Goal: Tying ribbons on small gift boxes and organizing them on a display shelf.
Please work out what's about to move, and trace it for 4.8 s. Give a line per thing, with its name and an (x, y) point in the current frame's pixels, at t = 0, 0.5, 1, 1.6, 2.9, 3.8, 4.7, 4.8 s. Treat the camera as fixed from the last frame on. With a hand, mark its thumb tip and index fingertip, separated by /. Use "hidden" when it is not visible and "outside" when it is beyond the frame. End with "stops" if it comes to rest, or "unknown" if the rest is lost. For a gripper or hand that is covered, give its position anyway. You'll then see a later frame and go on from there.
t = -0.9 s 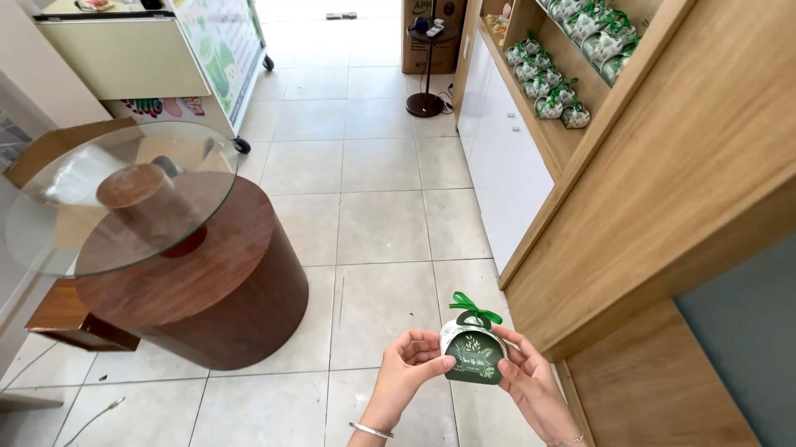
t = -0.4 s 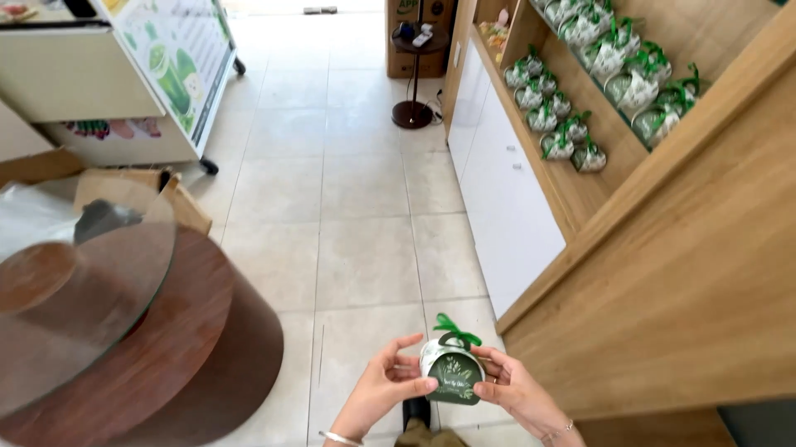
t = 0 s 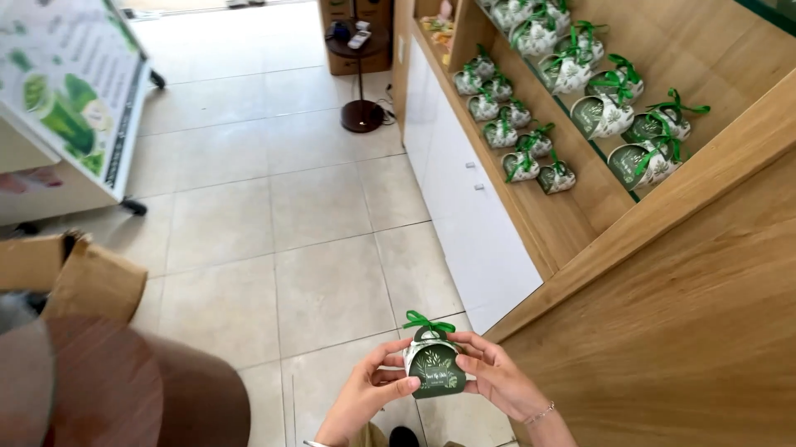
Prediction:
small green and white gift box with green ribbon: (434, 365) (455, 252) (465, 213) (540, 187) (542, 171) (558, 192) hidden hidden
left hand: (414, 382)/(412, 343) (437, 241)/(447, 233) (452, 201)/(459, 192) (477, 170)/(481, 169) (459, 147)/(465, 152) (478, 277)/(479, 285) outside outside
right hand: (460, 354)/(444, 335) (477, 250)/(471, 246) (479, 202)/(479, 209) (542, 184)/(547, 188) (540, 174)/(560, 165) (418, 317)/(418, 331) outside outside

